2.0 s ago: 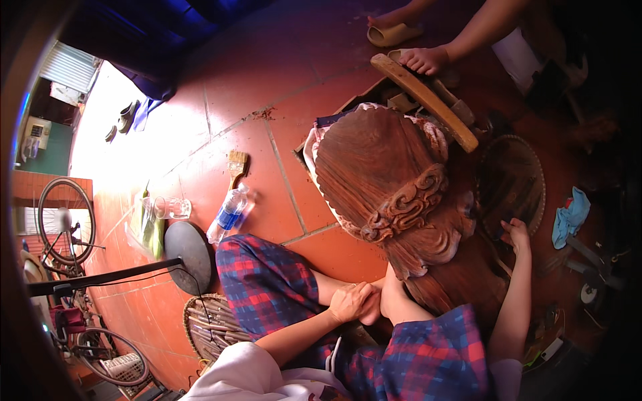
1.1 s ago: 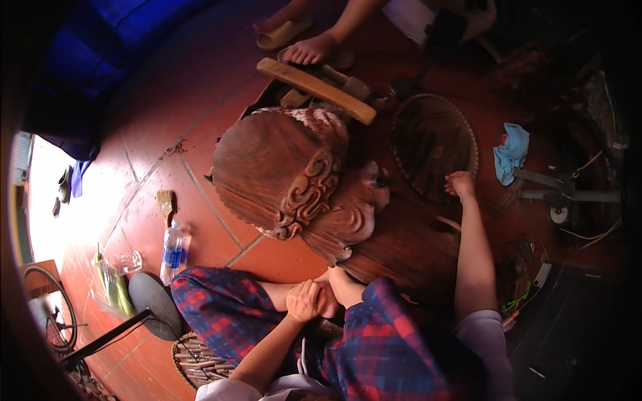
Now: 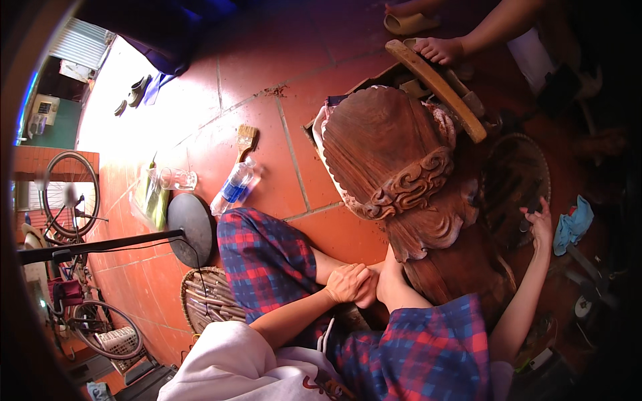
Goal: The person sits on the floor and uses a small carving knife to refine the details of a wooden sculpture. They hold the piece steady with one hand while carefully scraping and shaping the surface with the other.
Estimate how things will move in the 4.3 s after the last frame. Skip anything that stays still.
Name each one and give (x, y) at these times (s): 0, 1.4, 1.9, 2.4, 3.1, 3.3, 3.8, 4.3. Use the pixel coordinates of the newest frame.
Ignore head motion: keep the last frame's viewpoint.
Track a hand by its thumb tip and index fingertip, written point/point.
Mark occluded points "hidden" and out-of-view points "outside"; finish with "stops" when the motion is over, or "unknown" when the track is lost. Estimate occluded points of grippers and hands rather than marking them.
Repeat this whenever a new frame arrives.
flat silver carving blade: hidden (402, 262) (405, 258) (408, 246) (414, 225) (420, 223) stops
left hand: (373, 282)/(369, 274) (395, 238)/(409, 227) (394, 235)/(409, 226) (365, 255)/(360, 237) (370, 229)/(365, 211) (395, 221)/(400, 196) (418, 217)/(421, 198) (410, 215)/(419, 197)
right hand: (532, 216)/(540, 199) (385, 251)/(388, 246) (387, 245)/(388, 240) (353, 271)/(358, 261) (396, 224)/(396, 216) (406, 214)/(399, 206) stops

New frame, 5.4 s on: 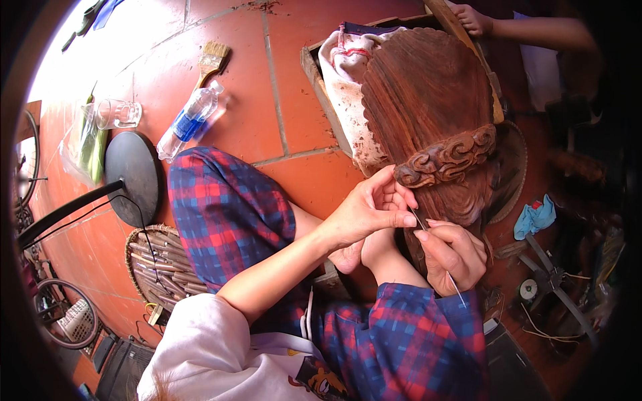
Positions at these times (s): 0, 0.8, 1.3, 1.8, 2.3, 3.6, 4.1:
flat silver carving blade: (438, 257) (433, 238) (421, 238) (432, 241) (431, 233) (437, 235) (464, 222)
left hand: (412, 221)/(410, 181) (413, 206)/(412, 171) (412, 208)/(411, 170) (411, 205)/(412, 169) (411, 200)/(413, 170) (422, 202)/(412, 170) (429, 196)/(412, 165)
right hand: (417, 243)/(424, 236) (416, 227)/(417, 219) (411, 227)/(412, 219) (418, 223)/(423, 216) (415, 210)/(420, 198) (419, 212)/(433, 205) (430, 208)/(437, 199)

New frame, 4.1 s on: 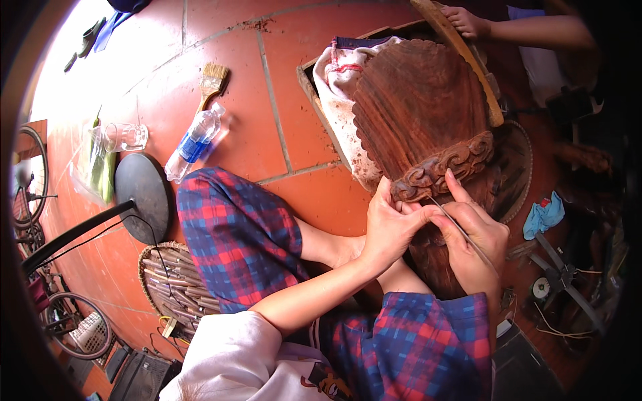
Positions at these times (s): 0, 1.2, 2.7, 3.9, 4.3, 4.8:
flat silver carving blade: (462, 233) (453, 241) (448, 242) (441, 240) (447, 240) (469, 226)
left hand: (429, 207)/(412, 177) (423, 217)/(430, 193) (425, 219)/(432, 187) (411, 211)/(420, 193) (424, 210)/(428, 197) (431, 208)/(431, 190)
right hand: (427, 221)/(435, 211) (439, 213)/(431, 211) (426, 215)/(425, 213) (424, 214)/(429, 211) (434, 212)/(436, 209) (455, 205)/(449, 209)

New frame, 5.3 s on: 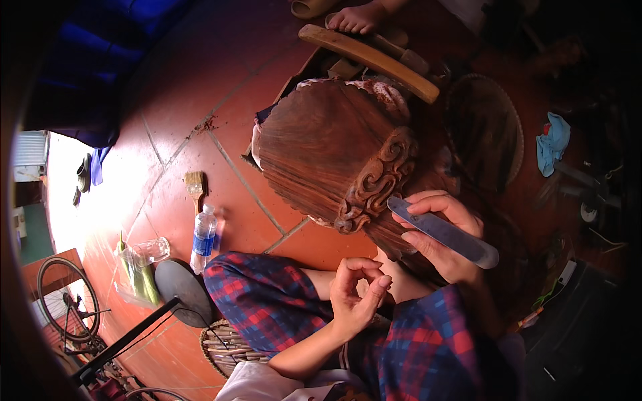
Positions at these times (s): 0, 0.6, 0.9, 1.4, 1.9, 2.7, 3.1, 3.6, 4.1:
flat silver carving blade: (442, 232) (409, 248) (410, 247) (403, 238) (409, 242) (413, 241) (405, 242) (486, 207) (488, 164)
left hand: (380, 270)/(362, 246) (379, 257)/(402, 223) (377, 242)/(399, 227) (378, 232)/(396, 231) (383, 229)/(403, 233) (383, 229)/(400, 229) (382, 236)/(395, 242) (378, 264)/(373, 231) (341, 260)/(342, 252)
right hand: (406, 227)/(408, 216) (391, 243)/(385, 229) (387, 240)/(384, 229) (385, 237)/(381, 223) (388, 232)/(386, 226) (387, 232)/(388, 227) (388, 233)/(386, 230) (468, 199)/(468, 186) (479, 176)/(486, 178)

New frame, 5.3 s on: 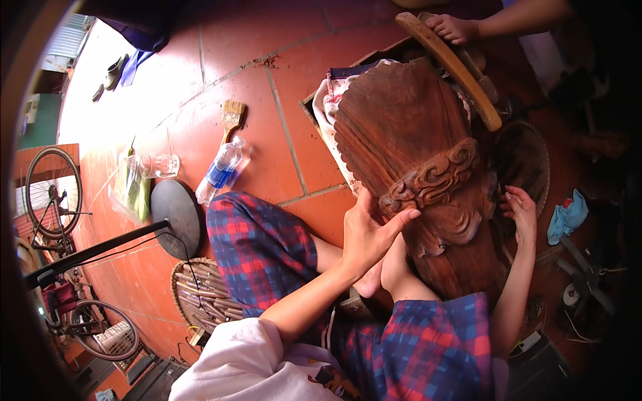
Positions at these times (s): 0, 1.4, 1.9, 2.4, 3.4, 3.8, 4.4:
dark pointed carving blade: hidden hidden hidden hidden (468, 243) (447, 235) (457, 218)
left hand: (413, 213)/(389, 184) (362, 243)/(359, 255) (366, 251)/(363, 250) (368, 250)/(360, 251) (430, 292)/(428, 228) (426, 275)/(427, 218) (428, 262)/(431, 210)
right hand: (508, 194)/(506, 187) (521, 208)/(517, 205) (499, 194)/(498, 197) (487, 203)/(493, 208) (450, 221)/(457, 220) (431, 220)/(435, 209) (435, 202)/(435, 198)

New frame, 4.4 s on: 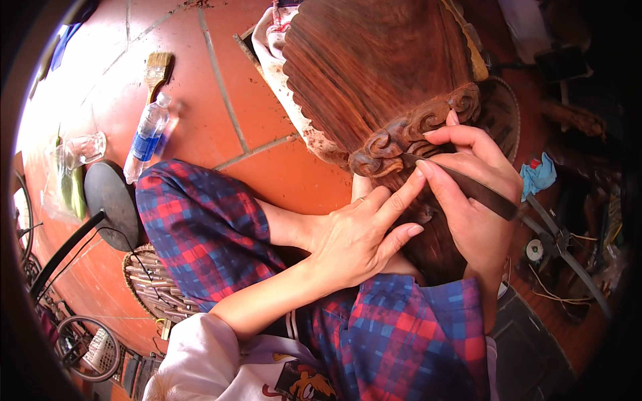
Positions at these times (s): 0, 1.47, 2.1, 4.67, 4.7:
dark pointed carving blade: (461, 184) (465, 186) (473, 190) (442, 182) (444, 176)
left hand: (414, 234)/(417, 170) (419, 237)/(419, 170) (416, 231)/(418, 170) (430, 255)/(452, 200) (430, 253)/(451, 198)
right hand: (431, 162)/(431, 157) (436, 165)/(432, 161) (435, 171)/(431, 167) (419, 173)/(415, 168) (424, 168)/(419, 163)

